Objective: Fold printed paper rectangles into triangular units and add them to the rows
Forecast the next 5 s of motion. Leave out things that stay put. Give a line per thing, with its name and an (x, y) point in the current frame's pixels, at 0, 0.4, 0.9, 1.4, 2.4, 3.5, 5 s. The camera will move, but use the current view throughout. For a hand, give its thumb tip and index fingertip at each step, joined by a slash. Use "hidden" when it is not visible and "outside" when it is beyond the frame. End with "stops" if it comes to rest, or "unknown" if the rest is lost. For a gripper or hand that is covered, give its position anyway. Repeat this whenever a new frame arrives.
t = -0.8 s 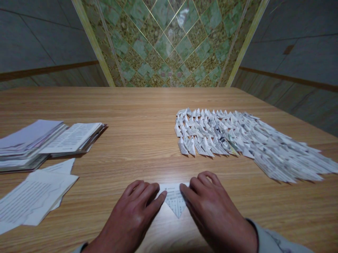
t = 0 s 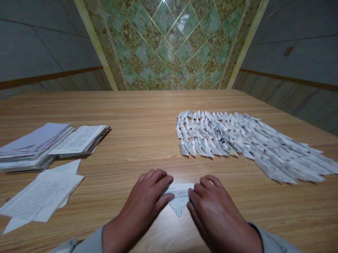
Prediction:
small folded printed paper: (178, 197) (177, 199) (177, 196) (174, 189) (172, 187) (172, 183) (171, 190)
left hand: (169, 193)/(173, 184) (170, 198)/(168, 196) (168, 198)/(178, 187) (168, 198)/(166, 202) (165, 192)/(160, 196) (169, 189)/(170, 194) (164, 185)/(166, 191)
right hand: (187, 200)/(190, 204) (183, 200)/(180, 186) (181, 189)/(184, 194) (180, 191)/(185, 197) (183, 188)/(185, 190) (174, 194)/(178, 191) (178, 183)/(185, 190)

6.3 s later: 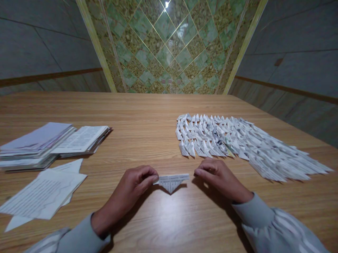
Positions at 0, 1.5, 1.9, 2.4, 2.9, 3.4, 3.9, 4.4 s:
small folded printed paper: (171, 183) (170, 187) (173, 184) (172, 185) (168, 191) (166, 197) (172, 193) (175, 191)
left hand: (159, 178)/(158, 187) (172, 186)/(172, 186) (169, 189)/(171, 186) (173, 188)/(174, 180) (170, 193)/(172, 178) (165, 190)/(166, 194) (166, 187)/(169, 182) (170, 186)/(171, 187)
right hand: (192, 170)/(196, 181) (172, 194)/(170, 182) (179, 187)/(173, 180) (179, 189)/(171, 182) (178, 193)/(168, 190) (180, 190)/(173, 183) (178, 179)/(178, 183) (180, 175)/(180, 181)

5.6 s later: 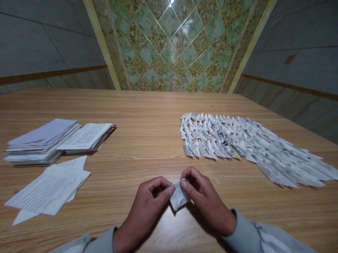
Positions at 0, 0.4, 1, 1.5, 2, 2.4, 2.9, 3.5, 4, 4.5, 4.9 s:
small folded printed paper: (179, 195) (184, 193) (182, 196) (181, 198) (181, 191) (178, 185) (176, 181) (174, 177) (179, 181) (179, 194) (177, 189)
left hand: (177, 187)/(175, 197) (173, 188)/(177, 194) (175, 188)/(176, 198) (176, 186)/(174, 199) (185, 195)/(175, 195) (179, 188)/(169, 188) (176, 188)/(168, 184) (174, 181)/(168, 176) (175, 182)/(174, 183) (178, 193)/(176, 198) (172, 185)/(172, 191)
right hand: (180, 182)/(182, 188) (182, 178)/(185, 187) (182, 179)/(186, 190) (180, 182)/(184, 193) (183, 179)/(183, 186) (175, 190)/(178, 180) (177, 185)/(183, 186) (180, 181)/(186, 192) (182, 179)/(188, 188) (180, 183)/(185, 192) (181, 183)/(182, 186)

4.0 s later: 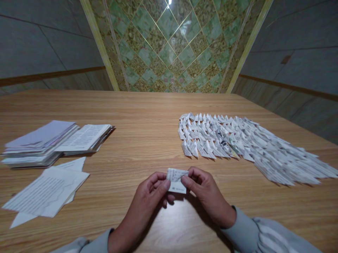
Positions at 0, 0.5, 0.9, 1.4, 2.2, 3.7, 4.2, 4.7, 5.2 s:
small folded printed paper: (177, 181) (177, 194) (176, 189) (177, 188) (178, 188) (180, 193) stops
left hand: (174, 182)/(173, 183) (177, 192)/(175, 197) (171, 185)/(171, 191) (174, 188)/(179, 193) (173, 190)/(173, 195) (171, 192)/(171, 197) (171, 187)/(170, 192) (169, 188)/(168, 193) (172, 189)/(177, 179)
right hand: (180, 178)/(187, 187) (178, 183)/(184, 192) (180, 182)/(181, 186) (182, 179)/(183, 184) (180, 190)/(183, 195) (185, 190)/(188, 191) (183, 187)/(187, 189) (182, 187)/(187, 188) (182, 187)/(189, 186)

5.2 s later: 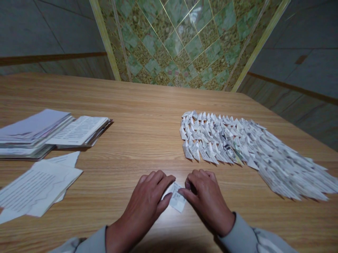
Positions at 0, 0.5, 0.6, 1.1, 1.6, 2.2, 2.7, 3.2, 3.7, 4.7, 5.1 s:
small folded printed paper: (176, 197) (177, 197) (177, 197) (176, 197) (176, 198) (176, 199) (175, 195) (177, 192) (176, 194) (175, 190) (176, 190)
left hand: (170, 193)/(176, 183) (167, 191)/(176, 183) (168, 192)/(177, 184) (168, 192)/(176, 180) (170, 193)/(177, 181) (169, 197)/(165, 207) (169, 191)/(167, 196) (169, 197)/(172, 191) (170, 200)/(168, 203) (168, 192)/(165, 196) (170, 193)/(170, 194)
right hand: (180, 191)/(187, 191) (184, 189)/(188, 189) (182, 193)/(186, 190) (182, 190)/(185, 192) (180, 193)/(182, 194) (184, 192)/(188, 199) (176, 206)/(180, 194) (181, 189)/(184, 197) (179, 194)/(183, 199) (182, 192)/(185, 193) (181, 193)/(184, 192)

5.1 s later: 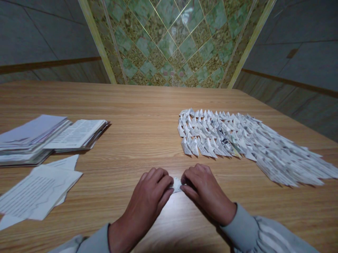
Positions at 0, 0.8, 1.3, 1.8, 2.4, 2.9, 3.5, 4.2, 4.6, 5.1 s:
small folded printed paper: (177, 186) (176, 186) (177, 192) (178, 189) (179, 188) (182, 205) (177, 188) (172, 186) (171, 183) (171, 191)
left hand: (171, 188)/(171, 190) (175, 191)/(176, 192) (176, 194)/(177, 198) (172, 190)/(178, 191) (170, 189)/(176, 193) (180, 202)/(183, 202) (179, 198)/(174, 184) (174, 189)/(169, 180) (169, 182)/(167, 180) (175, 195)/(172, 180)
right hand: (182, 188)/(184, 187) (177, 187)/(181, 189) (176, 194)/(182, 195) (183, 186)/(185, 189) (185, 179)/(189, 185) (186, 188)/(188, 191) (181, 188)/(182, 186) (181, 189)/(173, 186) (180, 192)/(172, 194) (175, 193)/(175, 192)

